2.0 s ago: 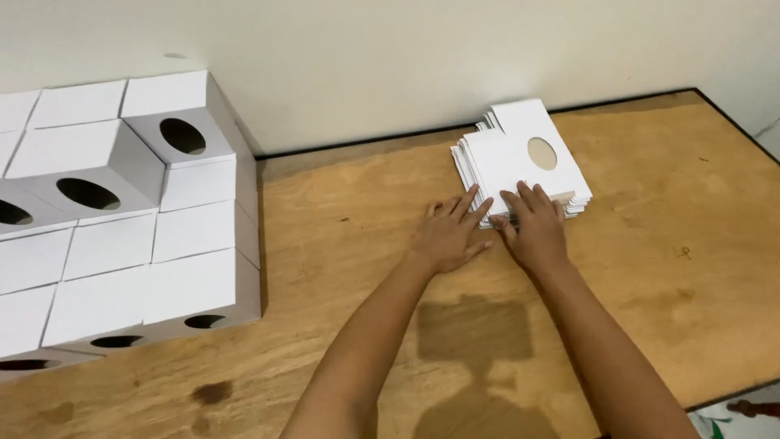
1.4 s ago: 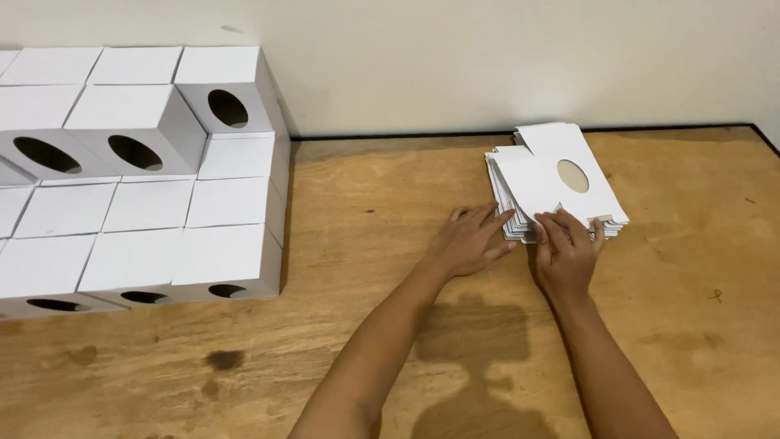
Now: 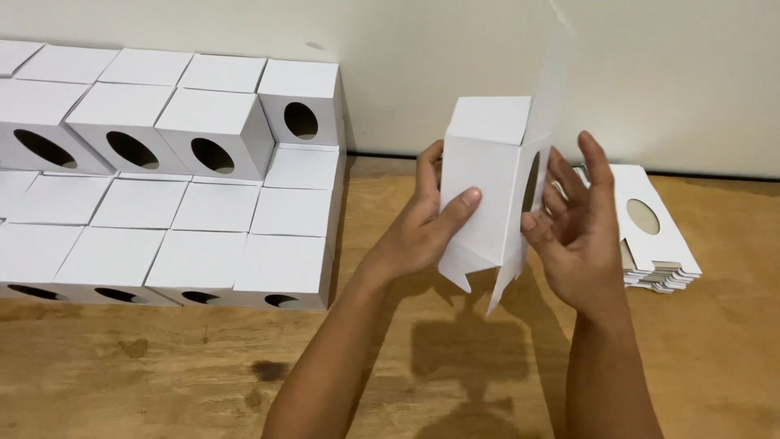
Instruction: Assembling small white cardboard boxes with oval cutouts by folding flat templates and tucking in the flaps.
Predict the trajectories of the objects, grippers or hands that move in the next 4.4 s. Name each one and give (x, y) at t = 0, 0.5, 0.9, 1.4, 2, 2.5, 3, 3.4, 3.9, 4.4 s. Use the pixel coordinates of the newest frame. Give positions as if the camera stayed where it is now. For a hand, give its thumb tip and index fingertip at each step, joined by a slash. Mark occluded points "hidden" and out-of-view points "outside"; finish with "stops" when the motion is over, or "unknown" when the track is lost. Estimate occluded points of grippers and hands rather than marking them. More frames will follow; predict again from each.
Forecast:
white cardboard box with oval cutout: (497, 195) (509, 202) (527, 213) (552, 209) (484, 202) (497, 243) (490, 232) (482, 227) (496, 242) (496, 251)
left hand: (477, 190)/(459, 146) (521, 239)/(447, 127) (427, 165)/(397, 122) (403, 176)/(426, 166) (411, 171)/(388, 161) (476, 234)/(471, 202) (454, 213)/(449, 209) (451, 203)/(441, 205) (471, 221)/(467, 224) (461, 231)/(478, 234)
right hand: (523, 217)/(587, 137) (549, 231)/(492, 206) (592, 214)/(555, 202) (649, 260)/(635, 211) (571, 210)/(616, 168) (526, 229)/(533, 221) (539, 220)/(542, 225) (533, 220)/(525, 223) (559, 216)/(535, 228) (546, 223)/(521, 235)

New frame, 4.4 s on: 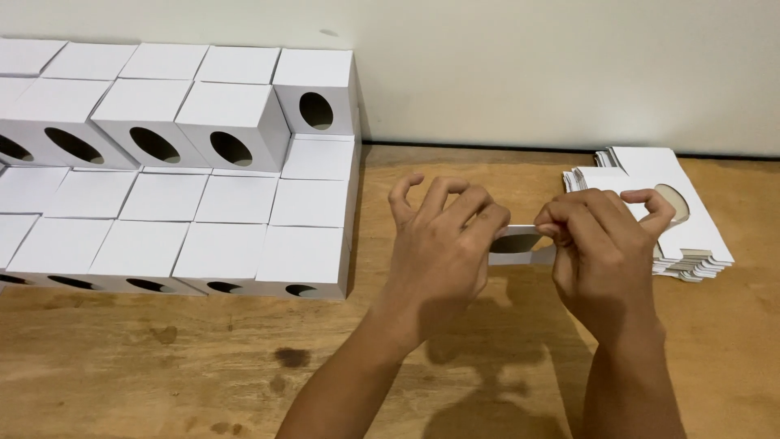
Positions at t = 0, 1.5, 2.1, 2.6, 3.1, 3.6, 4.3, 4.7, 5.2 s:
white cardboard box with oval cutout: (518, 243) (537, 155) (513, 234) (536, 233) (526, 258) (512, 256) (516, 247) (503, 239) (500, 229)
left hand: (483, 223)/(500, 227) (440, 175)/(441, 175) (494, 227)/(483, 217) (509, 227)/(512, 233) (505, 244)/(491, 245) (499, 236)/(481, 240) (504, 230)/(498, 234) (518, 244)/(500, 241) (498, 237)/(488, 259)
right hand: (571, 214)/(545, 227) (619, 171)/(652, 159) (560, 215)/(562, 223) (591, 223)/(579, 231) (583, 230)/(572, 245) (557, 231)/(561, 248) (552, 220)/(548, 238) (555, 220)/(534, 239) (523, 225)/(512, 233)

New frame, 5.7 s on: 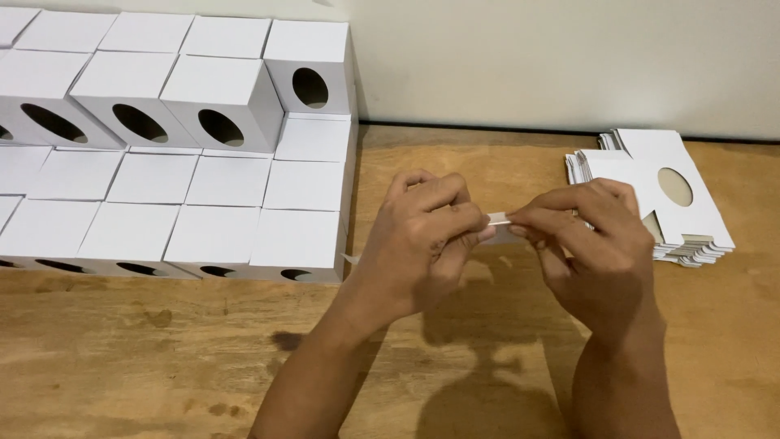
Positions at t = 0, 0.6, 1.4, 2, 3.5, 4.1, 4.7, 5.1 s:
white cardboard box with oval cutout: (500, 227) (498, 231) (545, 184) (506, 188) (495, 197) (505, 177) (503, 168) (511, 168)
left hand: (485, 225)/(481, 238) (483, 225)/(466, 239) (458, 174)/(341, 91) (506, 220)/(428, 103) (482, 231)/(431, 99) (461, 259)/(444, 121) (481, 268)/(456, 125) (443, 207)/(461, 139)
right hand: (526, 208)/(519, 219) (537, 204)/(532, 207) (673, 168)/(675, 152) (589, 210)/(594, 129) (520, 227)/(538, 141) (553, 182)/(586, 101) (514, 244)/(548, 122) (535, 250)/(551, 128)

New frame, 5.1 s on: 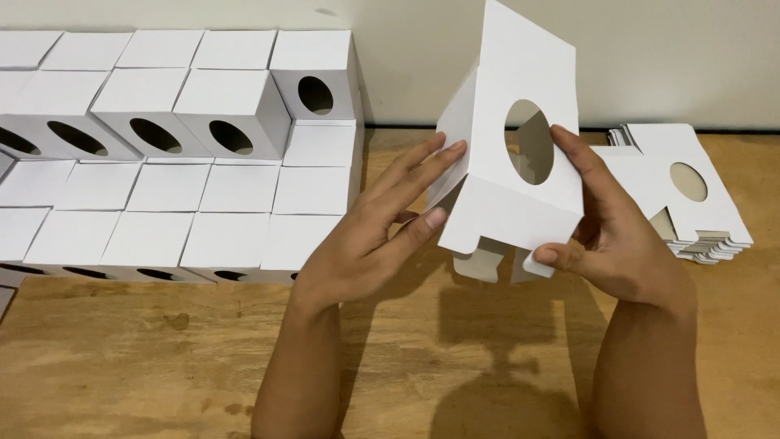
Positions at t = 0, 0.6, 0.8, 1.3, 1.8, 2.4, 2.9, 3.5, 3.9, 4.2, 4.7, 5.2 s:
white cardboard box with oval cutout: (509, 171) (491, 171) (487, 172) (493, 178) (498, 223) (491, 237) (479, 195) (510, 159) (515, 155) (517, 156) (506, 159) (517, 156)
left hand: (441, 211)/(458, 144) (449, 222)/(485, 161) (451, 215)/(471, 155) (458, 215)/(465, 162) (475, 247)/(476, 224) (463, 230)/(466, 237) (455, 208)/(456, 193) (488, 212)/(457, 194) (503, 237)/(458, 201) (502, 226)/(457, 197) (499, 222)/(451, 222) (511, 234)/(469, 212)
right hand: (537, 250)/(550, 129) (489, 261)/(500, 202) (492, 255)/(526, 225) (505, 220)/(533, 201) (544, 236)/(519, 222) (534, 226)/(525, 238) (597, 238)/(572, 194) (569, 269)/(575, 223) (546, 243)/(623, 189) (529, 245)/(620, 183) (517, 240)/(506, 195) (512, 256)/(556, 188)

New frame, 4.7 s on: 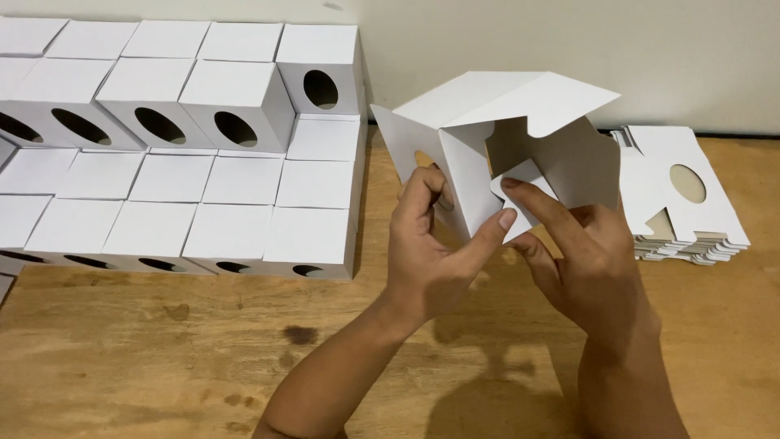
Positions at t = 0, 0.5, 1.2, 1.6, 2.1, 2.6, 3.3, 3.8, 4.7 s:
white cardboard box with oval cutout: (512, 152) (523, 149) (525, 172) (517, 195) (508, 199) (522, 171) (504, 148) (512, 144) (534, 152)
left hand: (505, 213)/(457, 212) (517, 225)/(475, 204) (478, 200)/(434, 122) (487, 206)/(466, 116) (466, 195)/(471, 150) (476, 186)/(420, 127) (480, 199)/(447, 150) (506, 224)/(491, 179) (529, 246)/(496, 180)
right hand: (521, 233)/(511, 188) (515, 249)/(559, 182) (563, 200)/(583, 174) (547, 228)/(563, 224) (524, 244)/(574, 264) (541, 225)/(592, 166) (604, 233)/(622, 174) (541, 219)/(585, 201) (588, 209)/(593, 141)

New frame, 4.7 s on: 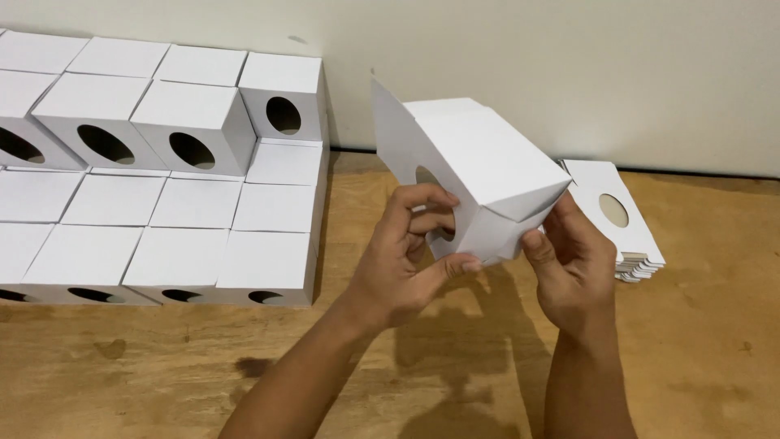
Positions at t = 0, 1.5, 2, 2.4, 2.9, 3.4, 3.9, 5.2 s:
white cardboard box with oval cutout: (481, 180) (422, 303) (422, 304) (421, 308) (449, 309) (422, 314) (423, 316) (434, 301)
left hand: (480, 266)/(449, 205) (424, 355)/(432, 344) (415, 347)/(415, 329) (409, 346)/(406, 320) (426, 371)/(413, 335) (420, 371)/(422, 350) (425, 371)/(431, 359) (419, 342)/(423, 329)
right hand: (530, 231)/(531, 172) (456, 335)/(452, 334) (455, 336)/(451, 312) (458, 350)/(466, 325) (468, 360)/(474, 334) (451, 369)/(444, 343) (453, 374)/(446, 350) (459, 339)/(462, 329)

